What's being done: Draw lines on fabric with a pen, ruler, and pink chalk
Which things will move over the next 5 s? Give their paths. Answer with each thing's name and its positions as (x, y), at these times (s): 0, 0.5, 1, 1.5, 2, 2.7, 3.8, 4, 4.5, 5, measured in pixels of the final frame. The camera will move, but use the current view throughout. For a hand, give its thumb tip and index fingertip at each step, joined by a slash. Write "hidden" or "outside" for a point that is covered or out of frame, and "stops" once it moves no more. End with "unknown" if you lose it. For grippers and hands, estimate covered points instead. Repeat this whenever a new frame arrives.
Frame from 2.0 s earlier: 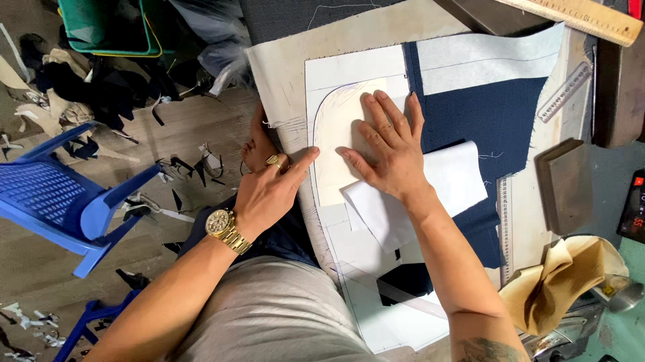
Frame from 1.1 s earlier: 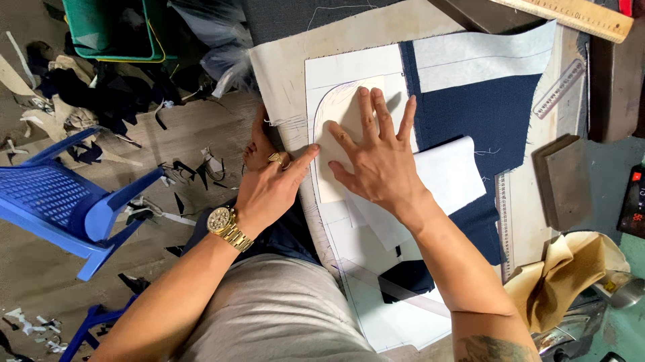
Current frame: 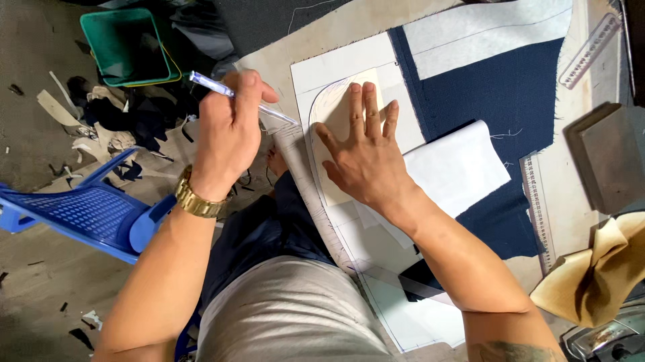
blue and clear ballpoint pen: (242, 99) (279, 86) (316, 83) (289, 106) (296, 207) (300, 210) (289, 165) (296, 194) (291, 165) (288, 132)
left hand: (251, 74)/(271, 98) (310, 89)/(309, 85) (335, 82)/(339, 79) (310, 100)/(315, 99) (310, 191)/(318, 180) (315, 200)/(319, 190) (308, 157)/(308, 148) (314, 178)/(315, 174) (311, 157)/(312, 152) (306, 129)/(306, 129)

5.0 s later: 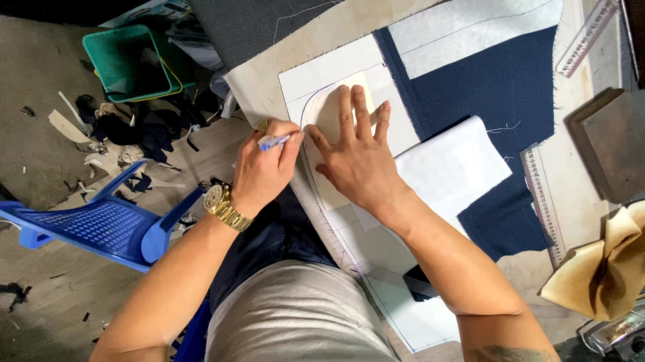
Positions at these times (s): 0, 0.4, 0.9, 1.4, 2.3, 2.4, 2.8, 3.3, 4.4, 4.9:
blue and clear ballpoint pen: (280, 139) (276, 129) (285, 107) (301, 94) (364, 140) (382, 133) (353, 158) (403, 190) (348, 187) (430, 267)
cream curved pattern template: (341, 139) (341, 139) (341, 139) (341, 139) (341, 139) (341, 139) (305, 153) (360, 115) outside outside
clear straight ruler with purple edge: (542, 205) (542, 205) (542, 205) (542, 205) (542, 205) (542, 205) (542, 205) (542, 205) (434, 191) (336, 83)
left hand: (298, 135)/(298, 135) (299, 123)/(297, 122) (305, 98)/(308, 101) (320, 91)/(322, 89) (314, 183)/(297, 173) (302, 176)/(281, 178) (267, 153)/(265, 153) (321, 103)/(331, 85) (310, 200)/(335, 164) (246, 138)/(237, 124)
right hand: (320, 171)/(312, 133) (322, 170)/(313, 131) (321, 170)/(312, 131) (319, 170)/(312, 130) (344, 148)/(354, 158) (364, 130)/(374, 149) (340, 156)/(335, 179) (394, 185)/(374, 181) (375, 194)/(359, 193) (451, 245)/(430, 206)

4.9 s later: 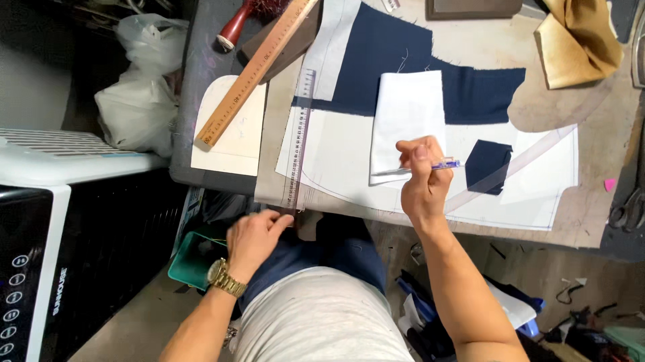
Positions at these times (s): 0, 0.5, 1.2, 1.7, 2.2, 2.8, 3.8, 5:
blue and clear ballpoint pen: (428, 167) (330, 180) (334, 183) (340, 180) (327, 161) (327, 150) (324, 150) (411, 236)
left hand: (290, 218)/(279, 218) (292, 179)/(297, 146) (293, 176)/(298, 144) (294, 176)/(297, 145) (294, 176)/(296, 146) (294, 176)/(296, 147) (294, 177)/(296, 147) (283, 178)/(288, 168)
right hand: (420, 147)/(396, 143) (321, 177)/(321, 166) (326, 178)/(327, 171) (329, 171)/(327, 170) (313, 155)/(310, 157) (315, 144)/(309, 146) (314, 144)/(308, 145) (405, 213)/(403, 203)

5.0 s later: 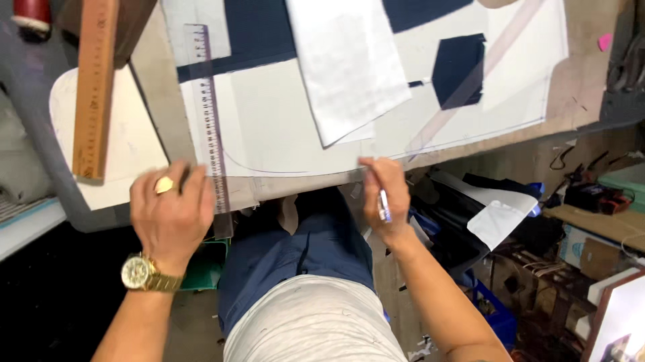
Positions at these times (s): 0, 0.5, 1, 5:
blue and clear ballpoint pen: (382, 196) (419, 156) (581, 115) hidden
clear straight ruler with purple edge: (210, 131) (231, 128) (483, 108) (485, 110)
left hand: (206, 179)/(206, 166) (258, 211)/(258, 211) (440, 140)/(430, 140) (442, 140)/(464, 129)
right hand: (368, 170)/(361, 159) (412, 147)/(415, 139) (575, 106)/(581, 94) unknown

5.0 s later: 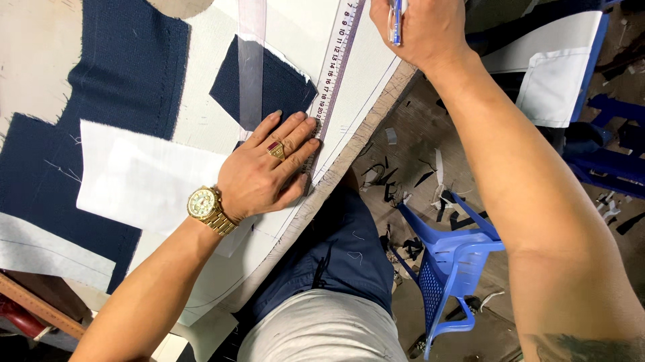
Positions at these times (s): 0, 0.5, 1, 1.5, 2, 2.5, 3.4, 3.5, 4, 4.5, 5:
blue and clear ballpoint pen: hidden hidden (397, 6) (395, 3) (464, 70) (352, 189) (345, 194) (335, 217) outside outside outside
clear straight ruler with purple edge: (326, 96) (326, 94) (329, 81) (334, 60) (335, 60) (335, 69) (332, 65) (333, 64) (331, 71) (327, 77) (329, 77)
left hand: (307, 174)/(318, 142) (307, 174)/(319, 141) (305, 168)/(319, 141) (310, 144)/(330, 106) (305, 151)/(332, 105) (316, 152)/(334, 108) (311, 154)/(332, 109) (311, 148)/(330, 107) (306, 153)/(331, 109) (329, 86)/(333, 66) (312, 69)/(339, 28)

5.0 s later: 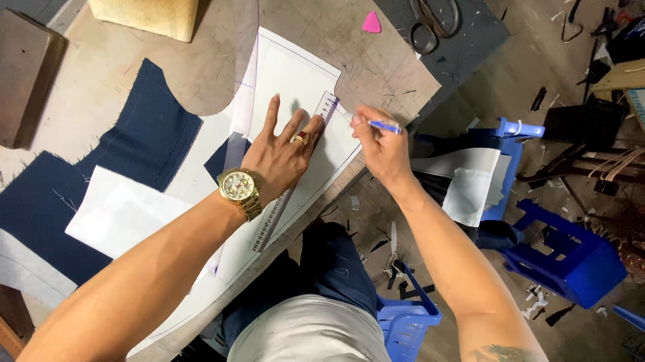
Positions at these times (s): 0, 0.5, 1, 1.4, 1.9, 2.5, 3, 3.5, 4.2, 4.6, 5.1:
blue and clear ballpoint pen: (373, 123) (340, 168) (325, 202) (345, 136) (334, 169) (308, 236) (385, 116) (261, 171) (197, 233) (219, 231) (257, 227)
clear straight ruler with purple edge: (294, 173) (295, 171) (294, 172) (293, 172) (291, 168) (292, 171) (291, 170) (229, 219) (58, 266) stops
long translucent curved ruler: (243, 106) (243, 106) (243, 106) (243, 106) (243, 106) (243, 106) (243, 106) (243, 106) (256, 135) (323, 144) (314, 152)
left hand: (283, 167)/(307, 143) (285, 168)/(309, 145) (287, 167)/(309, 143) (285, 164)/(309, 139) (283, 167)/(306, 143) (297, 168)/(311, 144) (270, 219)/(273, 197) (224, 275)/(218, 265) outside outside outside/(200, 334)
right hand: (356, 121)/(352, 114) (319, 169)/(318, 164) (308, 200)/(306, 191) (331, 132)/(326, 126) (317, 162)/(318, 157) (291, 226)/(294, 225) (368, 108)/(371, 97) (229, 156)/(217, 152) (187, 230)/(179, 236) outside (277, 234)/(240, 197)

